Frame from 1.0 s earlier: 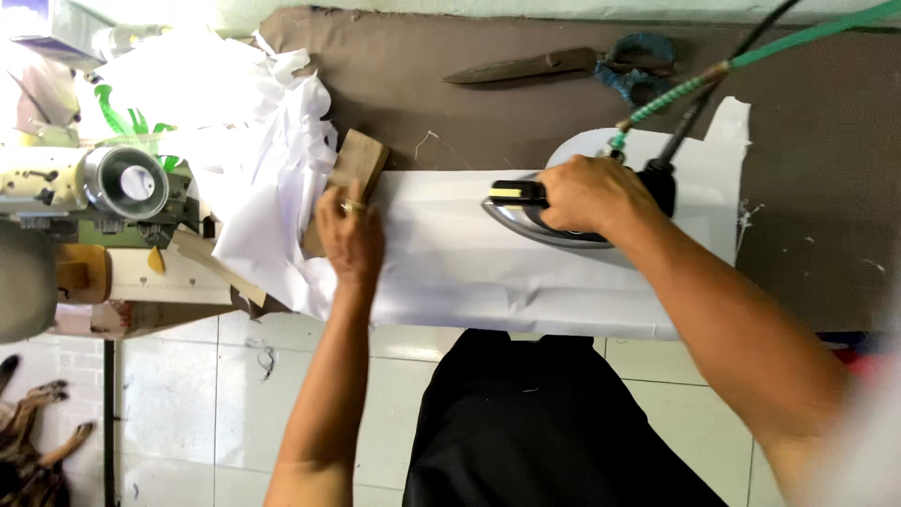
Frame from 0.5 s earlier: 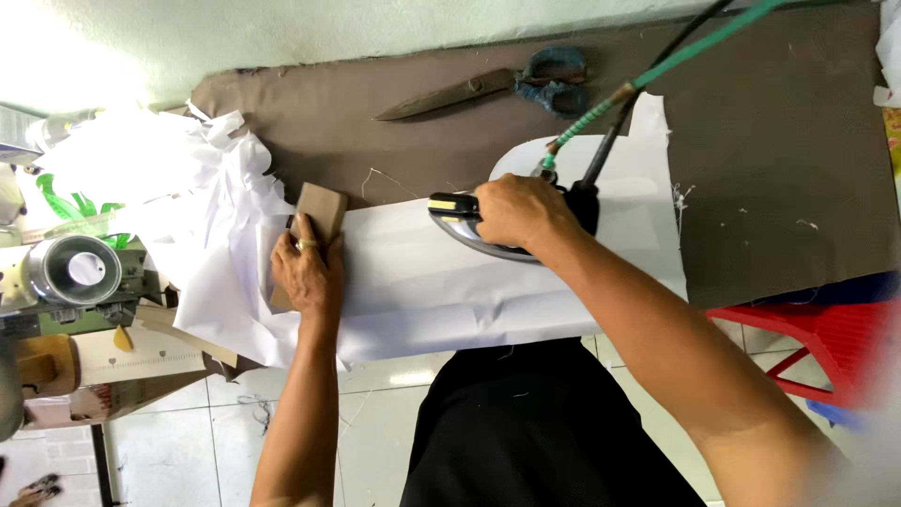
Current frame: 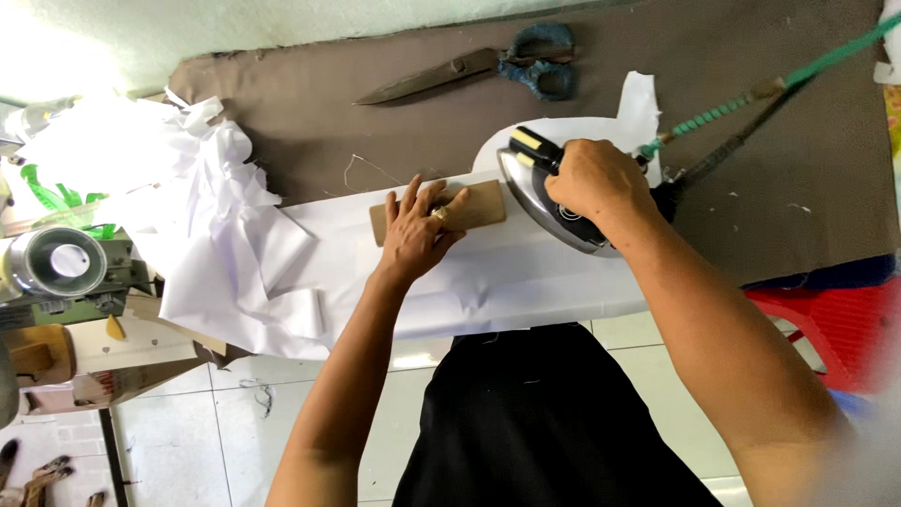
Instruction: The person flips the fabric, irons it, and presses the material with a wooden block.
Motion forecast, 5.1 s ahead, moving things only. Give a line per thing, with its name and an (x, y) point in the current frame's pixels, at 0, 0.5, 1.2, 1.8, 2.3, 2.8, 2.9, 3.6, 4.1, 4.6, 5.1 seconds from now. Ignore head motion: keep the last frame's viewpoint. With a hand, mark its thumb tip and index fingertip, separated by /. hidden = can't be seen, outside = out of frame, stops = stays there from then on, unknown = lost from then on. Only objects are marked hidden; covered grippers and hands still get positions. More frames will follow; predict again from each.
black and silver steam iron: (580, 200) (648, 202) (602, 208) (568, 196) (676, 197) (708, 274) (711, 270) (656, 183) (599, 188) (648, 201) (656, 181)
wooden block: (438, 213) (524, 191) (432, 202) (426, 214) (542, 185) (638, 148) (618, 154) (413, 224) (436, 225) (444, 218) (444, 218)
left hand: (460, 235)/(467, 192) (539, 218)/(554, 173) (453, 217)/(446, 170) (451, 237)/(451, 194) (560, 213)/(576, 168) (650, 177)/(663, 134) (630, 182)/(644, 137) (437, 238)/(432, 195) (465, 240)/(466, 204) (616, 109)/(616, 106) (656, 78)/(648, 79)
right hand: (553, 178)/(574, 178) (646, 175)/(664, 178) (583, 191)/(600, 202) (541, 181)/(551, 182) (673, 176)/(686, 177) (711, 255)/(726, 266) (716, 245)/(729, 256) (639, 154)/(657, 156) (568, 189)/(580, 190) (618, 163)/(643, 166) (649, 136)/(662, 155)

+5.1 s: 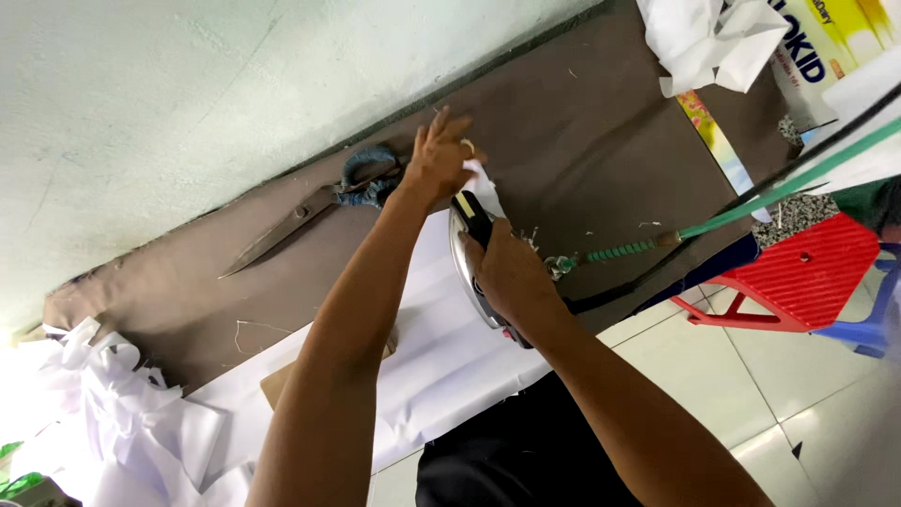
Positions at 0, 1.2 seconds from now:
black and silver steam iron: (496, 273) (497, 235)
left hand: (475, 164)/(470, 165) (387, 367)/(355, 321)
right hand: (469, 240)/(495, 243) (469, 193)/(503, 202)

